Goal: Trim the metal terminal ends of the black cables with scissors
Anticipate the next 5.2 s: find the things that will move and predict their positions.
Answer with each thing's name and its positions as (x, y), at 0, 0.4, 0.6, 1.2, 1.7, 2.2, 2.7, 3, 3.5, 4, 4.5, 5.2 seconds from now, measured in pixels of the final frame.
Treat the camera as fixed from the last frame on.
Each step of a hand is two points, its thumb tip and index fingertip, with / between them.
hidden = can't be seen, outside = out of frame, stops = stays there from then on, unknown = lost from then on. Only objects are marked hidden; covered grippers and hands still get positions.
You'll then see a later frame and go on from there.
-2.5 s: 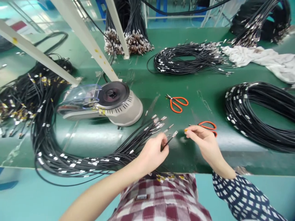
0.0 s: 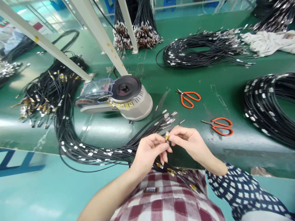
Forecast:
orange-handled scissors: (219, 126) (219, 126) (219, 126) (219, 126) (219, 126) (219, 126) (219, 126) (220, 128) (218, 141) (205, 146) (205, 148) (204, 151)
black cable with metal terminal: (167, 140) (166, 141) (166, 142) (166, 141) (167, 145) (176, 146) hidden hidden hidden hidden hidden hidden
black cable with metal terminal: hidden hidden hidden hidden hidden (173, 132) (176, 132) (176, 132) (177, 137) (176, 140) (173, 144) (173, 145)
small piece of yellow tape: (167, 138) (166, 140) (166, 141) (166, 140) (167, 143) (176, 145) hidden hidden hidden hidden hidden hidden
left hand: (170, 143)/(165, 145) (169, 143)/(167, 146) (169, 143)/(169, 145) (168, 143)/(166, 146) (170, 145)/(170, 151) (180, 151)/(179, 154) (172, 133)/(174, 133) (175, 134)/(179, 132) (180, 138)/(183, 138) (181, 144)/(182, 142) (179, 147)/(181, 149) (177, 147)/(180, 150)
right hand: (168, 137)/(169, 141) (167, 137)/(170, 141) (167, 137)/(169, 139) (167, 138)/(169, 140) (166, 141)/(168, 142) (192, 118)/(191, 120) (219, 132)/(216, 126) (226, 132)/(221, 126) (210, 144)/(208, 144) (197, 154)/(209, 150) (201, 145)/(214, 151) (198, 150)/(211, 153)

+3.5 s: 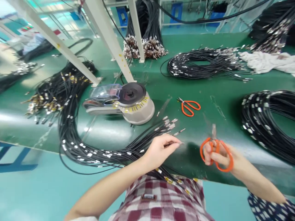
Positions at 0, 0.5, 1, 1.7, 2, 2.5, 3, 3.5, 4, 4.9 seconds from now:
orange-handled scissors: (216, 150) (203, 154) (203, 156) (202, 159) (201, 161) (202, 162) (202, 165) (201, 163) (200, 151) (201, 159)
black cable with metal terminal: (177, 144) (175, 147) (172, 151) (172, 152) (172, 154) (172, 155) (173, 156) (172, 155) (176, 151) (175, 152)
left hand: (180, 144)/(182, 145) (180, 151)/(181, 149) (178, 154)/(180, 156) (176, 154)/(179, 157) (177, 156)/(179, 159) (177, 158)/(179, 161) (178, 159)/(180, 162) (178, 157)/(180, 161) (178, 153)/(178, 153) (176, 152)/(179, 153)
right hand: (208, 153)/(206, 153) (195, 163)/(207, 159) (199, 153)/(211, 160) (196, 158)/(209, 162) (195, 160)/(207, 162) (198, 161)/(211, 165) (200, 163)/(212, 170) (195, 166)/(211, 171) (184, 155)/(191, 151) (190, 163)/(205, 160)

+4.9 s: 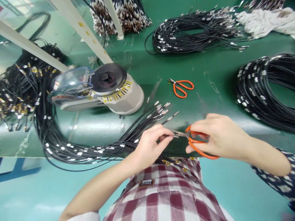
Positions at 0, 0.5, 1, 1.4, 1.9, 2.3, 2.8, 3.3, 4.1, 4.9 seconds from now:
orange-handled scissors: (196, 141) (193, 141) (191, 142) (190, 142) (189, 143) (187, 144) (202, 113) (205, 110) (200, 110) (200, 110)
black cable with metal terminal: (170, 136) (168, 137) (166, 139) (166, 140) (165, 139) (166, 142) (159, 124) (146, 125) (149, 134) (147, 133)
small piece of yellow tape: hidden hidden hidden hidden hidden hidden hidden hidden (128, 82) (136, 97)
left hand: (170, 136)/(173, 137) (169, 138)/(171, 140) (169, 140)/(169, 142) (169, 140)/(169, 143) (167, 139)/(169, 142) (170, 142)/(169, 145) (159, 126)/(160, 124) (151, 126)/(151, 125) (151, 136)/(152, 138) (151, 135)/(152, 127)
right hand: (185, 146)/(200, 140) (185, 139)/(199, 141) (181, 144)/(197, 142) (182, 146)/(198, 142) (180, 149)/(197, 142) (183, 140)/(192, 140) (195, 115)/(204, 118) (206, 107)/(202, 109) (124, 76)/(131, 86) (133, 97)/(139, 101)

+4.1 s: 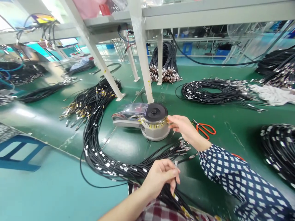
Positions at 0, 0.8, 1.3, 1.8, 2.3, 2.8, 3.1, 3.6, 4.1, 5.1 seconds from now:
small piece of yellow tape: (167, 118) (174, 132) (177, 168) (174, 168) (173, 166) (173, 169) (173, 168) (174, 172) (173, 170) (172, 171)
left hand: (180, 170)/(176, 173) (179, 168)/(176, 160) (179, 169)/(177, 161) (178, 170)/(177, 161) (175, 166)/(176, 161) (179, 171)/(173, 176) (178, 170)/(174, 176) (178, 173)/(176, 180) (180, 177)/(175, 175) (176, 173)/(173, 177)
right hand: (166, 115)/(167, 121) (173, 132)/(174, 135) (178, 167)/(180, 172) (176, 167)/(178, 170) (174, 165)/(178, 170) (177, 167)/(178, 172) (176, 165)/(176, 170) (176, 169)/(177, 171) (176, 168)/(177, 169) (174, 170)/(176, 171)

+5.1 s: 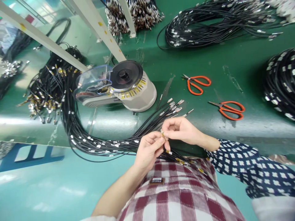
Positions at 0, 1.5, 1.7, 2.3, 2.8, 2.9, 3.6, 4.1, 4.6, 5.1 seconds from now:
orange-handled scissors: (228, 109) (228, 109) (228, 109) (228, 114) (219, 139) (221, 142) (217, 145) (218, 146) (215, 147) (215, 149)
black cable with metal terminal: (163, 136) (186, 170) (189, 170) stops
black cable with metal terminal: hidden (179, 119) (180, 123) (187, 131) (188, 139) (188, 140) (187, 140) (186, 141) stops
small piece of yellow tape: (163, 135) hidden (189, 171) stops
left hand: (166, 137)/(164, 141) (193, 174)/(190, 168) (185, 142)/(188, 139) (192, 133)/(195, 132) (193, 140)/(194, 142) (193, 141)/(194, 143) (190, 142)/(191, 145) (189, 142)/(190, 144) (188, 142)/(189, 145) (190, 144)/(190, 146)
right hand: (163, 136)/(166, 135) (190, 116)/(185, 114) (189, 119)/(188, 120) (234, 116)/(227, 113) (214, 149)/(219, 140) (214, 147)/(224, 142) (212, 140)/(226, 145) (213, 142)/(228, 146) (212, 144)/(226, 147) (211, 148)/(227, 149)

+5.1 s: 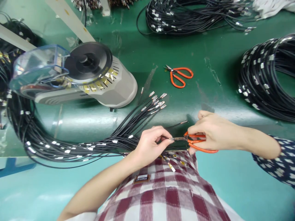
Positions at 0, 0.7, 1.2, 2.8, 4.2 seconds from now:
orange-handled scissors: (195, 141) (194, 141) (194, 141) (199, 132) (195, 137)
black cable with metal terminal: (167, 138) (167, 138) (167, 139) (170, 129) (166, 134)
left hand: (172, 139)/(171, 141) (170, 137)/(171, 141) (172, 139)/(171, 142) (169, 130)/(174, 130) (170, 136)/(172, 139)
right hand: (191, 141)/(205, 141) (191, 135)/(203, 139) (187, 137)/(201, 139) (186, 137)/(202, 133) (190, 134)/(203, 135)

